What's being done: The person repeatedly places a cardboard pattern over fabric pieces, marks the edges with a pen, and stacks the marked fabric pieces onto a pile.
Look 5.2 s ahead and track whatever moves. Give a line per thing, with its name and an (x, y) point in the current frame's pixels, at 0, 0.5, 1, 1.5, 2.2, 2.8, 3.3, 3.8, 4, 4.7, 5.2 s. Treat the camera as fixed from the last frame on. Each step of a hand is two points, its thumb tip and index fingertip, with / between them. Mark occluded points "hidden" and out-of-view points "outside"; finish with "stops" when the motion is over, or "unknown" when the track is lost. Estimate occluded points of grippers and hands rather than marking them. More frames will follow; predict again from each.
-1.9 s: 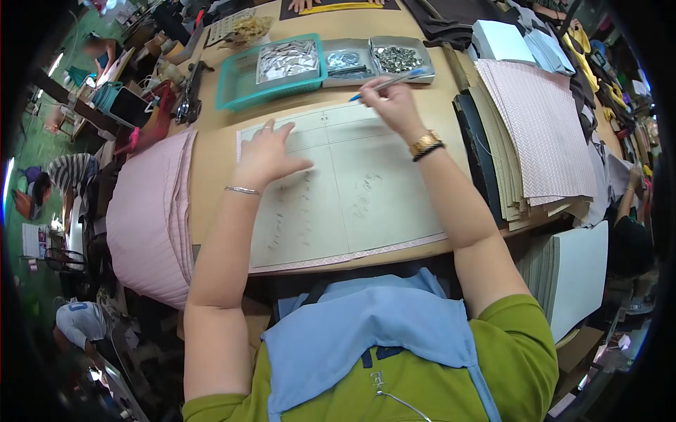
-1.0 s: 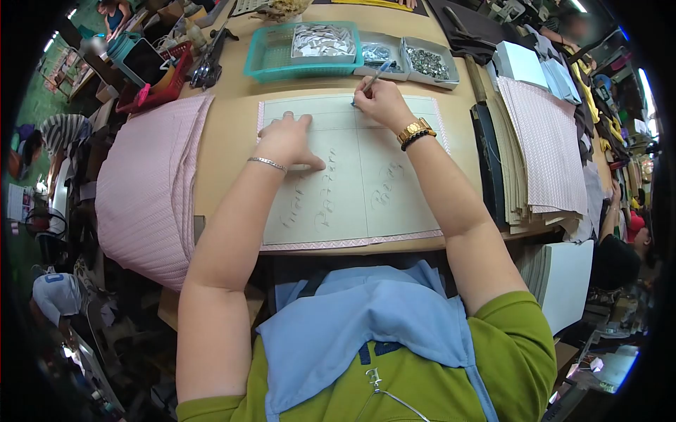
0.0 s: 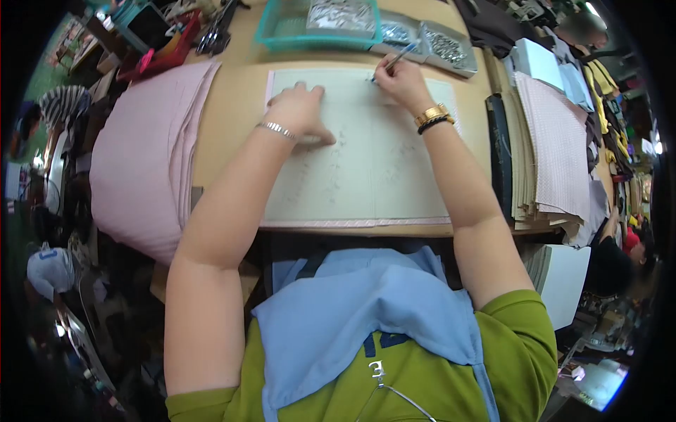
blue ballpoint pen: (393, 61) (336, 181) (320, 215) (465, 204) (489, 223) (474, 199) (471, 198) (470, 199) (467, 186) (640, 176) (574, 162)
cardboard pattern: (364, 148) (364, 148) (364, 148) (364, 148) (364, 148) (367, 150) (367, 152) (361, 146) (320, 128) (209, 82) (295, 85)
pink patterned fabric piece: (359, 223) (359, 223) (359, 223) (359, 223) (359, 223) (359, 223) (359, 223) (359, 223) (421, 148) (581, 136) (557, 144)
left hand: (326, 144)/(316, 93) (328, 143)/(316, 94) (329, 143)/(315, 95) (326, 141)/(318, 91) (323, 139)/(319, 88) (314, 139)/(291, 96) (302, 141)/(283, 109) (263, 120)/(262, 106) (190, 160)/(206, 138) (98, 185)/(102, 165) (145, 153)/(177, 122)
right hand: (378, 67)/(381, 69) (308, 200)/(307, 196) (299, 226)/(293, 221) (438, 203)/(439, 202) (470, 219)/(472, 217) (461, 189)/(468, 176) (454, 192)/(463, 178) (458, 191)/(466, 181) (454, 179)/(470, 170) (635, 163)/(643, 169) (577, 147)/(572, 134)

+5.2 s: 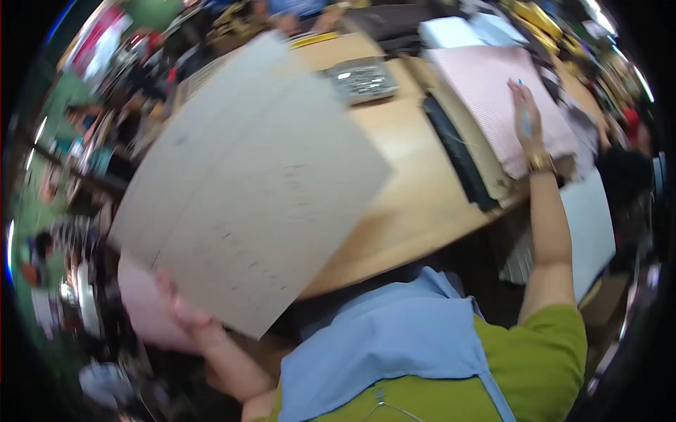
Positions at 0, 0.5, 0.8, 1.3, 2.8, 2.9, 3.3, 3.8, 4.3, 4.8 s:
blue ballpoint pen: (524, 108) (497, 167) (550, 160) (573, 161) (415, 179) (414, 178) (399, 148) (391, 149) stops
cardboard pattern: (248, 185) (342, 156) (414, 82) (456, 63) (331, 215) (331, 215) (332, 213) (328, 209) (328, 211) (335, 215)
pink patterned fabric piece: (148, 311) (148, 311) (150, 292) (279, 235) (361, 279) stops
left hand: (159, 277)/(172, 248) (187, 238)/(161, 231) (188, 285)/(164, 285) (278, 261)/(266, 217) (258, 223)/(234, 206) stops
right hand: (517, 92)/(508, 82) (457, 152)/(452, 141) (519, 123)/(501, 112) (551, 110)/(539, 98) (396, 178)/(401, 154) (394, 177)/(400, 155) (382, 152)/(386, 133) (377, 156)/(378, 135) (375, 158)/(377, 127) (377, 157)/(376, 135)

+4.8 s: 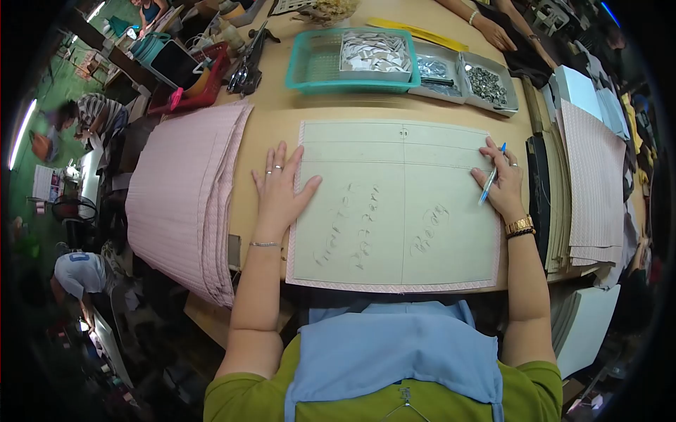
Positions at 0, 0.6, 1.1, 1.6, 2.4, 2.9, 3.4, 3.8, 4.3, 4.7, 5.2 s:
blue ballpoint pen: (492, 174) (491, 174) (492, 172) (364, 102) (318, 101) (466, 110) (521, 134) (519, 134) (528, 131) (443, 113) (428, 113)
right hand: (474, 174)/(483, 152) (474, 173)/(485, 153) (480, 167)/(488, 147) (335, 110)/(334, 111) (301, 121)/(307, 119) (435, 106)/(433, 104) (500, 130)/(500, 130) (498, 134)/(497, 135) (508, 122)/(506, 120) (420, 122)/(421, 123) (409, 128)/(410, 129)

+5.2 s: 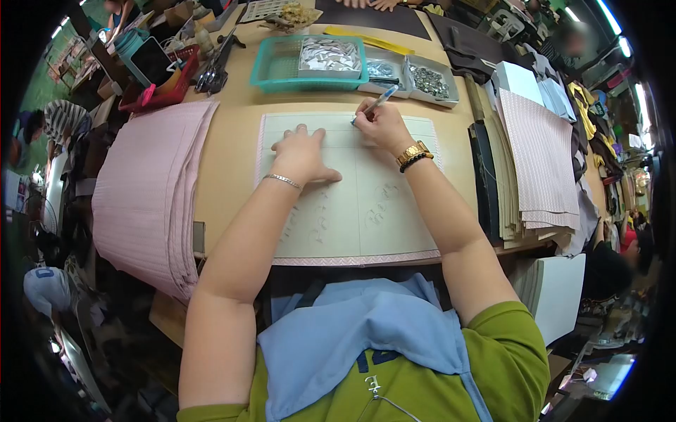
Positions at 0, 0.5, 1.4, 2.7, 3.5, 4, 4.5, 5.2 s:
blue ballpoint pen: (375, 103) (378, 104) (351, 186) (469, 247) (469, 242) (443, 227) (447, 210) (631, 164)
cardboard pattern: (354, 188) (354, 188) (354, 188) (354, 188) (354, 188) (350, 179) (310, 159) (280, 145)
pink patterned fabric piece: (541, 153) (541, 153) (541, 153) (541, 153) (541, 153) (541, 153) (541, 153) (561, 145)
pink patterned fabric piece: (356, 260) (356, 260) (356, 260) (356, 260) (356, 260) (356, 260) (408, 182) hidden
left hand: (334, 181)/(318, 135) (335, 181)/(317, 134) (330, 189)/(318, 135) (328, 188)/(320, 130) (327, 187)/(316, 134) (279, 186)/(263, 158) (198, 196)/(220, 182) (192, 197)/(212, 181)
right hand: (358, 116)/(360, 118) (363, 113)/(364, 116) (325, 205)/(325, 204) (447, 249)/(447, 249) (449, 244)/(450, 241) (431, 224)/(438, 210) (440, 204)/(448, 196) (625, 152)/(631, 152)

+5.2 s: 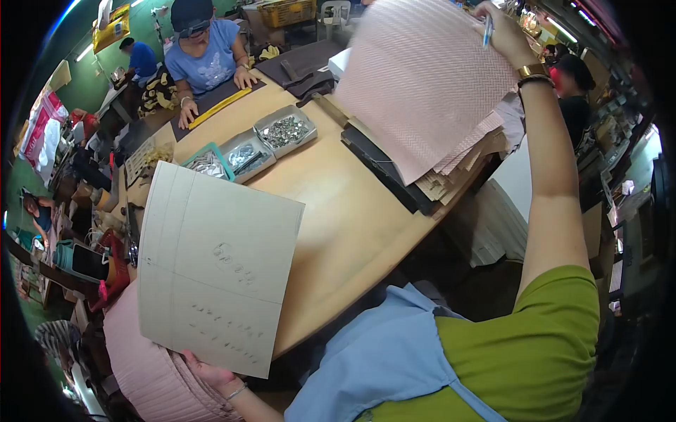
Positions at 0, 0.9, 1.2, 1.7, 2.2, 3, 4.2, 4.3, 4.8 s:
blue ballpoint pen: (487, 30) (409, 111) (382, 204) (445, 170) (502, 139) (428, 166) (511, 134) (506, 134) (423, 169)
cardboard pattern: (217, 269) (240, 268) (261, 262) (324, 100) (370, 72) (322, 223) (421, 77) (408, 83) (324, 221)
pink patterned fabric piece: (423, 79) (412, 107) (409, 111) stops
pink patterned fabric piece: (148, 375) (148, 375) (148, 375) (152, 373) (255, 289) (243, 300) (273, 263) (275, 265) (241, 295)
left hand: (182, 350)/(188, 329) (189, 345)/(195, 324) (185, 320)/(185, 303) (165, 364)/(155, 365) (273, 314)/(232, 298) (221, 277)/(206, 263) (291, 328)/(305, 333) (279, 323)/(282, 320) (239, 289)/(211, 273)
right hand: (473, 27)/(479, 20) (392, 110)/(389, 97) (350, 206)/(341, 200) (439, 119)/(420, 115) (478, 106)/(464, 98) (391, 168)/(386, 163) (492, 101)/(487, 94) (483, 102)/(478, 95) (391, 164)/(384, 153)

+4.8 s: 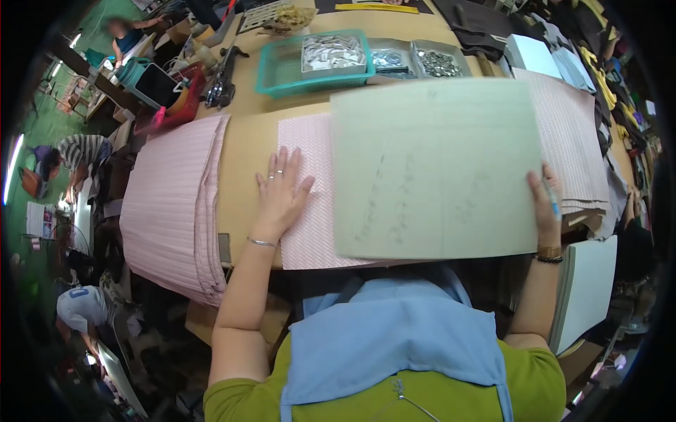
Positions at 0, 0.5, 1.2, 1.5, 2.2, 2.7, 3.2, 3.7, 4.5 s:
blue ballpoint pen: (550, 196) (474, 187) (466, 141) (467, 142) (467, 142) (467, 142) (466, 143) (503, 135) (302, 101)
cardboard pattern: (435, 171) (378, 186) stops
pink patterned fabric piece: (315, 190) (386, 264) stops
left hand: (315, 182)/(293, 151) (302, 174)/(278, 144) (301, 180)/(281, 145) unknown
right hand: (532, 170)/(529, 154) (457, 180)/(467, 155) (445, 151)/(455, 128) (446, 150)/(456, 128) (447, 148)/(454, 125) (446, 148)/(454, 124) (447, 149)/(456, 128) (489, 111)/(475, 108) (287, 115)/(291, 113)

